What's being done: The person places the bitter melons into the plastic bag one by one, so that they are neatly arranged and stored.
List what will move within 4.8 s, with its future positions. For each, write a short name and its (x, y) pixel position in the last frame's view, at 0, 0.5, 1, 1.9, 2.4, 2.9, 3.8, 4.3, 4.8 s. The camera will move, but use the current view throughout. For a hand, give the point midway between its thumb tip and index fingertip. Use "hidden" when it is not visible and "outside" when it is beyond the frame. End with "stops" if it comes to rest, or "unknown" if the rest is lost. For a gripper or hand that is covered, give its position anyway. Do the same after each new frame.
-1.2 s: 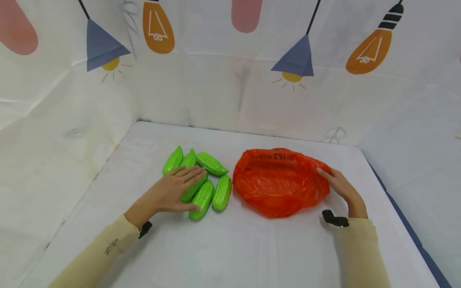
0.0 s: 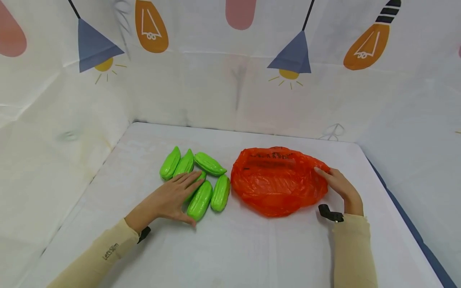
green bitter melon: (200, 201) (201, 201) (201, 199) (220, 178) (246, 161) (278, 155) (289, 169) (287, 175) (284, 172)
left hand: (198, 204) (201, 206) (203, 202) (222, 180) (249, 162) (282, 157) (296, 172) (294, 177) (288, 174)

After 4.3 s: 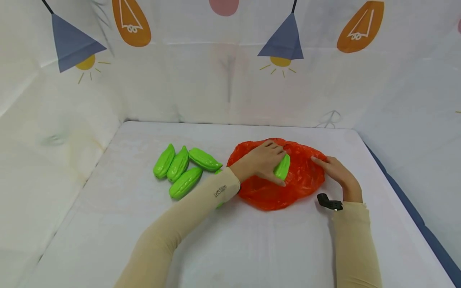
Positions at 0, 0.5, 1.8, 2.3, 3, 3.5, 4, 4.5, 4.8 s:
green bitter melon: (282, 167) (279, 165) (270, 168) stops
left hand: (289, 170) (284, 166) (281, 166) (263, 166) (212, 151) (180, 148) (164, 157) (163, 162) (162, 164)

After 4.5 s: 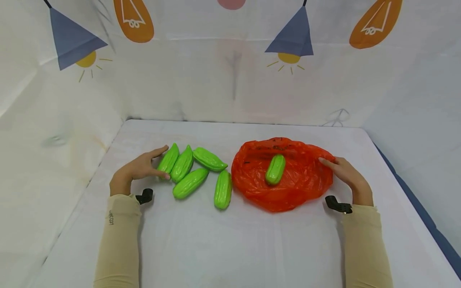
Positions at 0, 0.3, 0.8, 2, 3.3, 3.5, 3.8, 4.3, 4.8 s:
green bitter melon: (168, 161) (168, 160) (167, 160) (169, 156) (189, 138) (199, 139) (215, 141) (244, 150) (263, 157)
left hand: (166, 162) (166, 164) (164, 163) (165, 157) (186, 138) (196, 141) (213, 143) (244, 151) (265, 158)

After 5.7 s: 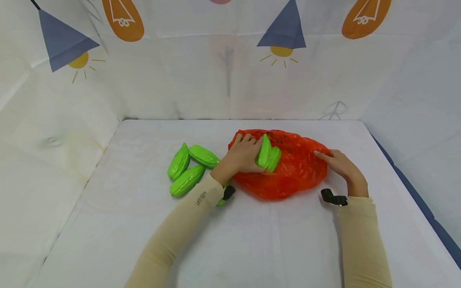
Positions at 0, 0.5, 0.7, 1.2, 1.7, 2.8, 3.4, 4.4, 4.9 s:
left hand: (267, 155) (265, 157) (264, 163) (264, 161) (264, 162) (255, 145) (197, 139) (171, 159) (174, 165)

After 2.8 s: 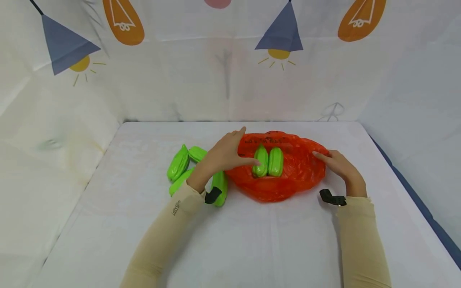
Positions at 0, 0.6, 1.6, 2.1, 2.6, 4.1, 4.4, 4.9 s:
green bitter melon: (178, 163) (178, 163) (178, 163) (178, 163) (177, 164) (170, 158) (171, 155) (173, 150)
left hand: (253, 145) (196, 140) (171, 160) (174, 166) (175, 166) (168, 159) unknown

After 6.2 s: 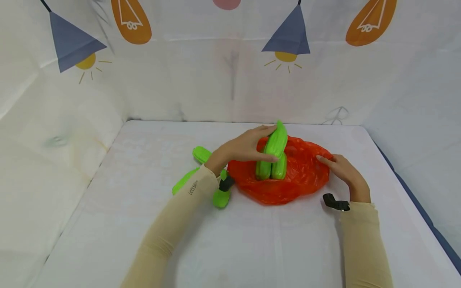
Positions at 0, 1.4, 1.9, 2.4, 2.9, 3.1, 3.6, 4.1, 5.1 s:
green bitter melon: (276, 142) (296, 168) stops
left hand: (280, 142) (303, 171) (302, 174) (302, 175) (302, 175) (303, 173) (300, 164) (283, 152) (218, 142)

